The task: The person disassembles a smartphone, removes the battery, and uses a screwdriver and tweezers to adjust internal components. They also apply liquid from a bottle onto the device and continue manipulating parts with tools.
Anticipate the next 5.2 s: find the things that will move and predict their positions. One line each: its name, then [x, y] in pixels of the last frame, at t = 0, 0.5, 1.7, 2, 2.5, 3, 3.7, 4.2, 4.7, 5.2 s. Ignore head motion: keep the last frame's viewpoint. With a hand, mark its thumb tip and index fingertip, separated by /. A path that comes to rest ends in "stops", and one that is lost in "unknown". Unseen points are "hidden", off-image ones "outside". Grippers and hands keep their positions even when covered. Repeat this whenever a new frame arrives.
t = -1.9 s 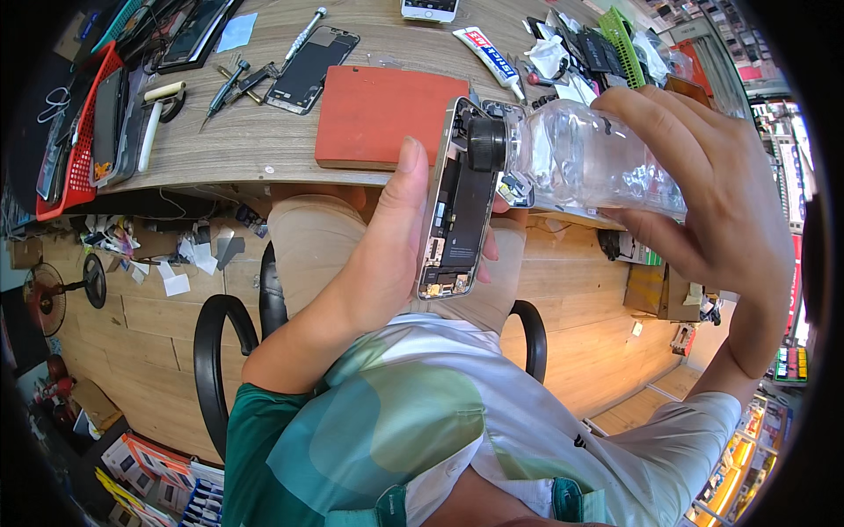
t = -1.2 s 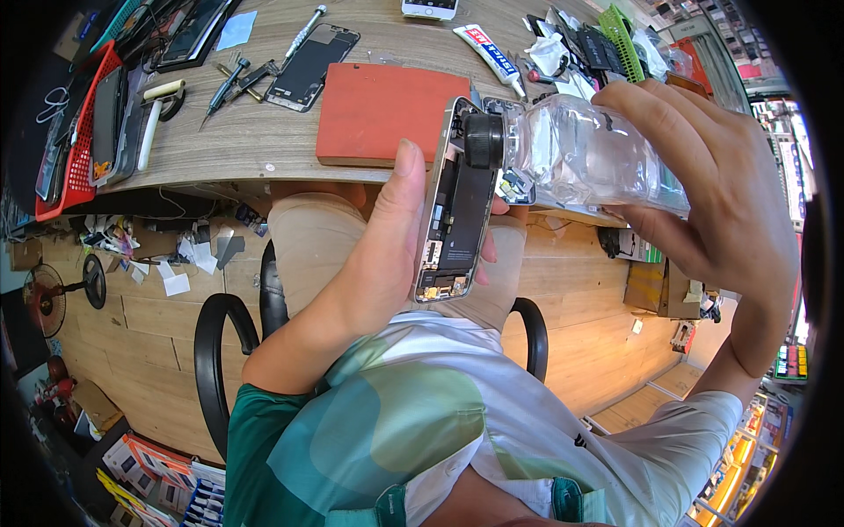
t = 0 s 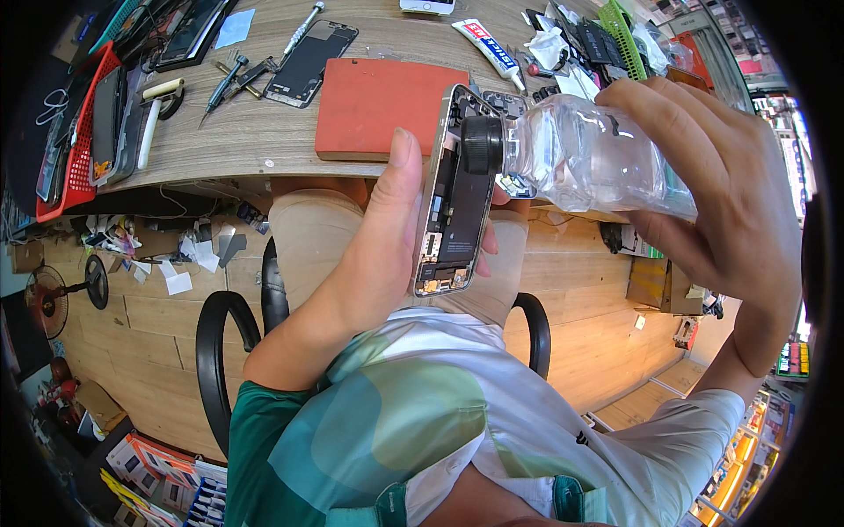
left hand: [377, 124]/[497, 183] [376, 120]/[498, 185] [334, 131]/[504, 177] [327, 136]/[505, 176] [326, 136]/[507, 176] [318, 139]/[504, 179] [308, 137]/[503, 177] [312, 134]/[503, 174] [331, 132]/[499, 178] [353, 129]/[489, 167]
right hand: [658, 207]/[621, 92] [658, 216]/[621, 98] [670, 219]/[631, 102] [674, 218]/[634, 103] [681, 212]/[639, 97] [686, 211]/[640, 98] [686, 208]/[643, 91] [693, 205]/[651, 84] [686, 199]/[646, 86] [673, 195]/[635, 84]

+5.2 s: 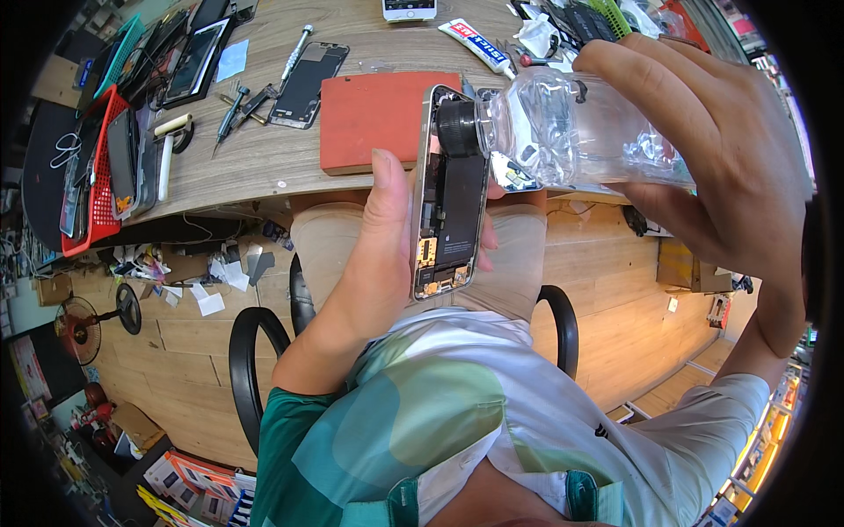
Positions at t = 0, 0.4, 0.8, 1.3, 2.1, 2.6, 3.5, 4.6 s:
opened smartphone chassis: [450, 194] [450, 194] [448, 191] [445, 190] [442, 182] [434, 172] [398, 118] [360, 71]
clear plastic bottle with black cap: [570, 129] [571, 130] [565, 137] [561, 143] [561, 122] [647, 118] [713, 221] [653, 190]
black phone battery: [460, 207] [461, 207] [458, 204] [456, 203] [455, 196] [450, 185] [415, 127] [374, 73]
left hand: [344, 146]/[485, 164] [343, 146]/[488, 169] [336, 142]/[491, 189] [324, 145]/[490, 189] [298, 155]/[485, 167] [294, 149]/[476, 128] [269, 119]/[445, 78] [293, 55]/[384, 22]
right hand: [671, 168]/[606, 58] [671, 170]/[607, 59] [667, 178]/[602, 65] [666, 182]/[601, 70] [648, 195]/[595, 63] [653, 198]/[607, 56] [720, 222]/[725, 217] [653, 194]/[679, 186]

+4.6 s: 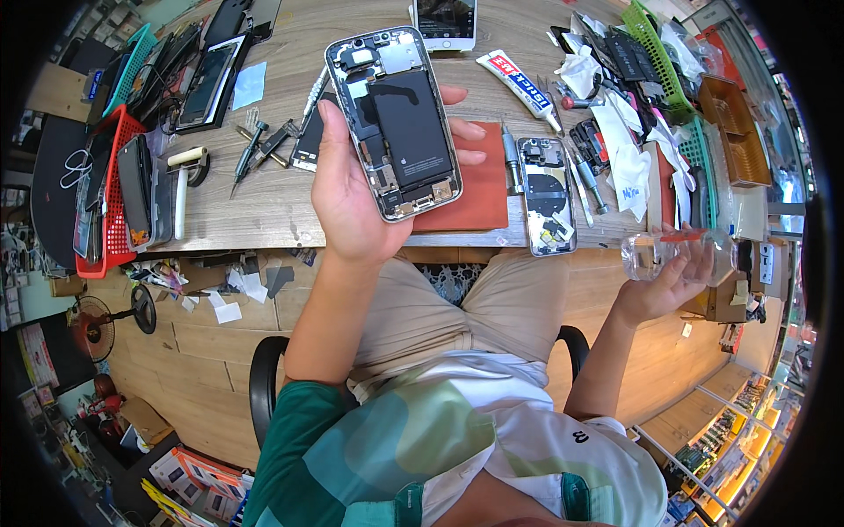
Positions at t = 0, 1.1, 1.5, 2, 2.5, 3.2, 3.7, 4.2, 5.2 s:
opened smartphone chassis: [393, 124] [365, 154] [365, 176] [381, 249] [378, 254] [388, 251] [410, 266] [417, 270] [420, 281]
clear plastic bottle with black cap: [683, 257] [679, 235] stops
metal tweezers: [578, 186] [578, 186] [578, 186] [578, 186] [581, 173] [660, 192] [569, 252] [556, 243] [550, 248]
black phone battery: [409, 128] [382, 158] [382, 180] [402, 262] [399, 268] [408, 262] [431, 277] [440, 284] [441, 295]
left hand: [315, 103]/[420, 63] [288, 148]/[371, 86] [278, 169]/[386, 109] [292, 236]/[437, 211] [291, 240]/[428, 212] [307, 230]/[432, 197] [325, 252]/[471, 234] [310, 270]/[469, 233] [360, 299]/[471, 245]
right hand: [682, 255]/[707, 244] [675, 276]/[712, 284] [599, 214]/[604, 204] [585, 191]/[588, 186] [590, 187]/[595, 179] [655, 180]/[650, 171] [567, 241]/[558, 217] [524, 241]/[524, 214] [521, 251]/[515, 239]

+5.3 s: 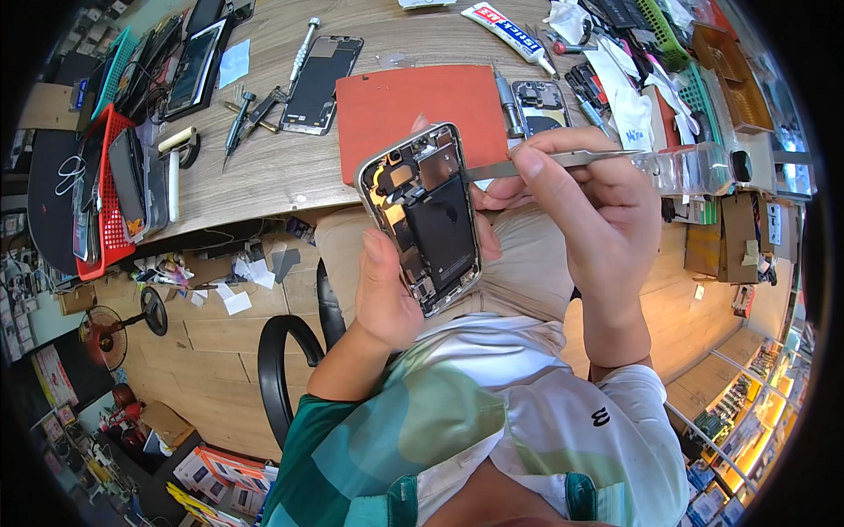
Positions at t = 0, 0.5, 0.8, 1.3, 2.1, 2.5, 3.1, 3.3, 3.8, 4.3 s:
opened smartphone chassis: [419, 219] [417, 216] [417, 217] [416, 218] [413, 223] [418, 226] [427, 242] [429, 245] [438, 241] [444, 234]
metal tweezers: [557, 162] [550, 164] [552, 164] [552, 166] [546, 165] [546, 165] [540, 183] [542, 188] [536, 194] [531, 193]
black phone battery: [443, 232] [440, 230] [439, 232] [437, 233] [435, 239] [440, 243] [446, 266] [450, 268] [457, 266] [461, 263]
left hand: [341, 230]/[475, 183] [336, 221]/[473, 191] [326, 221]/[475, 194] [328, 219]/[477, 195] [318, 230]/[477, 201] [327, 227]/[477, 199] [325, 229]/[457, 162] [335, 237]/[470, 177] [359, 233]/[501, 226] [413, 232]/[495, 224]
right hand: [528, 163]/[516, 159] [522, 163]/[509, 163] [527, 163]/[513, 153] [533, 166]/[517, 159] [529, 170]/[514, 158] [535, 167]/[518, 160] [546, 179]/[529, 185] [546, 188]/[531, 192] [541, 201]/[516, 207] [545, 195]/[517, 205]

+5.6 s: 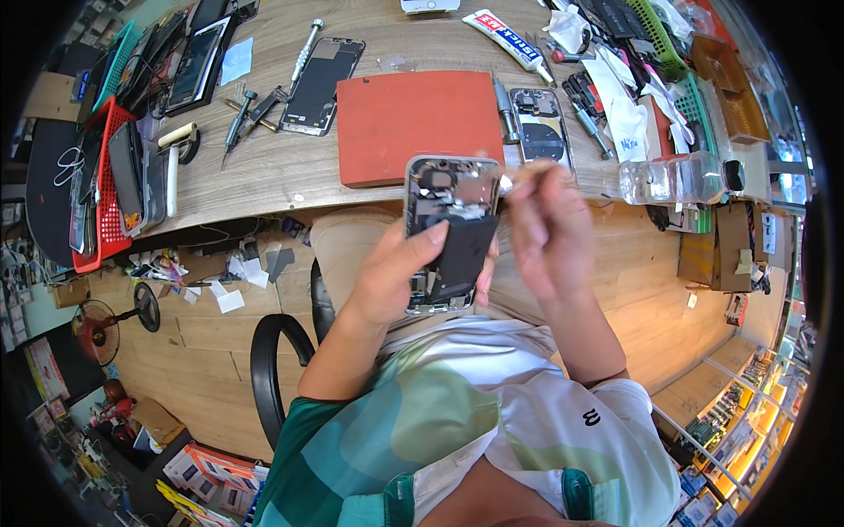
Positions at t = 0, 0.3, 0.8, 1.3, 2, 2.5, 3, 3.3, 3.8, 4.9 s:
opened smartphone chassis: [450, 233] [445, 247] [458, 253] [446, 243] [447, 238] [428, 226] [360, 211] [350, 208] [334, 189] [344, 100]
metal tweezers: [538, 174] [604, 175] [534, 224] [570, 226] [536, 234] [582, 245] [686, 194] [636, 142] [525, 151] [573, 124]
black phone battery: [462, 256] [459, 266] [476, 283] [473, 277] [479, 274] [504, 297] [647, 239] [555, 133] [471, 124] [471, 128]
left hand: [434, 228]/[489, 224] [432, 241]/[481, 242] [461, 270]/[490, 257] [462, 264]/[480, 241] [410, 221]/[484, 242] [396, 230]/[474, 215] [299, 189]/[405, 178] [263, 187]/[374, 147] [257, 174]/[355, 146] [253, 96]/[370, 51]
right hand: [573, 173]/[545, 167] [633, 178]/[605, 167] [538, 223]/[516, 215] [545, 247]/[533, 207] [502, 275]/[510, 246] [547, 305]/[553, 269] [678, 237]/[686, 215] [584, 173]/[596, 152] [492, 165]/[490, 143] [569, 140]/[579, 111]

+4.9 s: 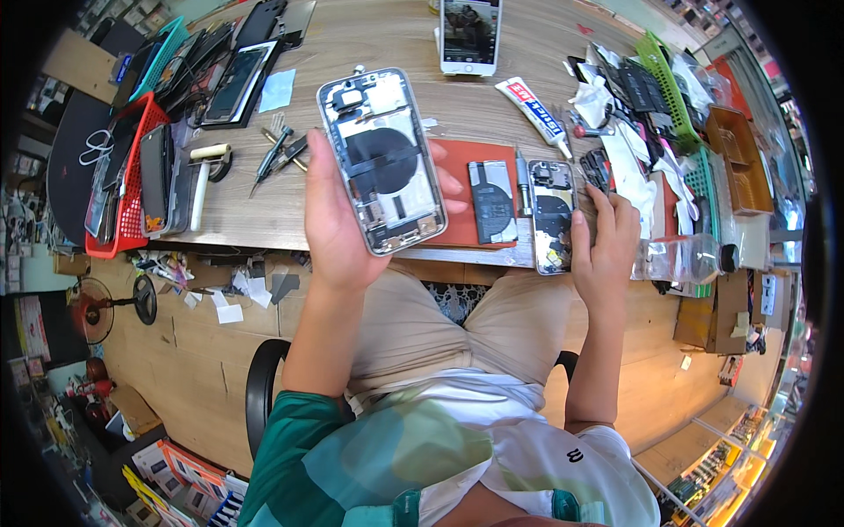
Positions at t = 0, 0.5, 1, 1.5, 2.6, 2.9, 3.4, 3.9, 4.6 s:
opened smartphone chassis: [381, 161] [382, 165] [383, 166] [380, 166] [387, 181] [361, 223] [362, 249] [370, 258] [371, 253]
left hand: [297, 140]/[411, 116] [291, 143]/[428, 139] [290, 146]/[431, 148] [285, 148]/[432, 150] [282, 156]/[411, 152] [269, 197]/[369, 171] [298, 240]/[375, 199] [361, 294]/[347, 195] [389, 291]/[314, 201]
right hand: [580, 215]/[593, 187] [582, 215]/[587, 192] [594, 220]/[597, 194] [600, 222]/[601, 196] [597, 223]/[601, 198] [596, 220]/[601, 196] [591, 219]/[598, 197] [592, 222]/[599, 198] [593, 225]/[603, 207]

